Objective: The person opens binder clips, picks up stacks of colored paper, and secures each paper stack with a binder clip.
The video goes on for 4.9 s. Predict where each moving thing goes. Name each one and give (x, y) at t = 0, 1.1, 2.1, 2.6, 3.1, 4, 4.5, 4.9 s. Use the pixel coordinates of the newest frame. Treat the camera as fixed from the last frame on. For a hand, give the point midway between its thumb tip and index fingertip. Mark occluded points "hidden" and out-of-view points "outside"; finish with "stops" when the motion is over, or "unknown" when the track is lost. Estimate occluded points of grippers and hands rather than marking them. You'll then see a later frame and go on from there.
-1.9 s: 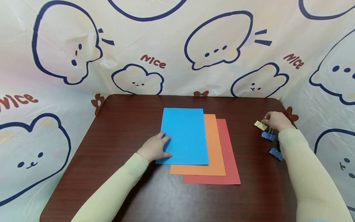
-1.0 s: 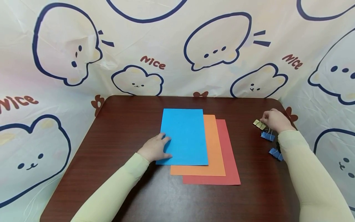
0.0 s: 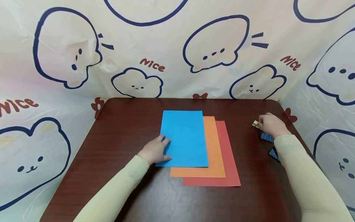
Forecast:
yellow binder clip: (257, 125) (257, 125) (256, 125) (254, 123) (247, 122) (232, 124) (230, 125) (229, 127)
left hand: (167, 149) (167, 149) (167, 149) (167, 144) (165, 136) (163, 119) stops
right hand: (256, 126) (256, 122) (255, 123) (253, 120) (246, 119) (231, 122) (228, 124) (227, 125)

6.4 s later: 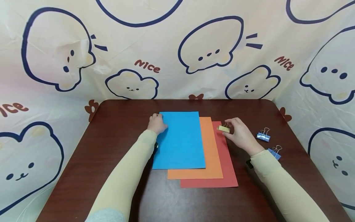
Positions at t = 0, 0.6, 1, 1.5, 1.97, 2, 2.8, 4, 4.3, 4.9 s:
yellow binder clip: (224, 129) (225, 129) (224, 129) (224, 129) (224, 129) (224, 128) (224, 128) (220, 125) (218, 123) (212, 118)
right hand: (221, 128) (221, 128) (221, 129) (221, 128) (221, 128) (221, 128) (221, 127) (219, 124) (216, 122) (211, 118)

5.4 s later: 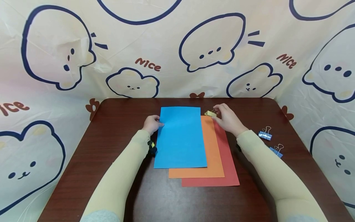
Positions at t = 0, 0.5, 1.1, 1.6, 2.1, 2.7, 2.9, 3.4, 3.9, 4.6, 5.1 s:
yellow binder clip: (211, 114) (205, 111) (195, 107) (190, 106) (187, 106) (184, 107) (184, 107) stops
right hand: (210, 113) (203, 110) (193, 106) (188, 104) (185, 103) (182, 104) (182, 105) stops

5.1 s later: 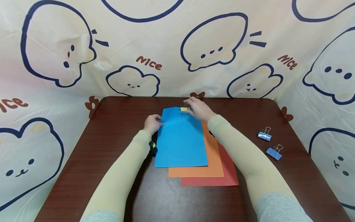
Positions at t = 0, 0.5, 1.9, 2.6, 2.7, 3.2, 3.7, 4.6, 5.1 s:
right hand: (181, 107) (181, 106) (184, 105) (195, 124) (195, 128) (199, 142) (200, 148) stops

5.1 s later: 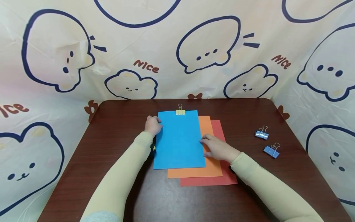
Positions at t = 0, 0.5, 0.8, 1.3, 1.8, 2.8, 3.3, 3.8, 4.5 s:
yellow binder clip: (180, 112) (180, 112) (180, 112) (180, 112) (180, 112) (176, 112) (171, 111) (166, 110) (160, 107)
blue paper stack: (179, 139) (179, 139) (179, 139) (179, 139) (179, 139) (172, 139) (166, 137) (162, 135) (155, 133)
left hand: (158, 123) (165, 133) (175, 145) (182, 157) (182, 157) (175, 157) (169, 156) (165, 153) (159, 149)

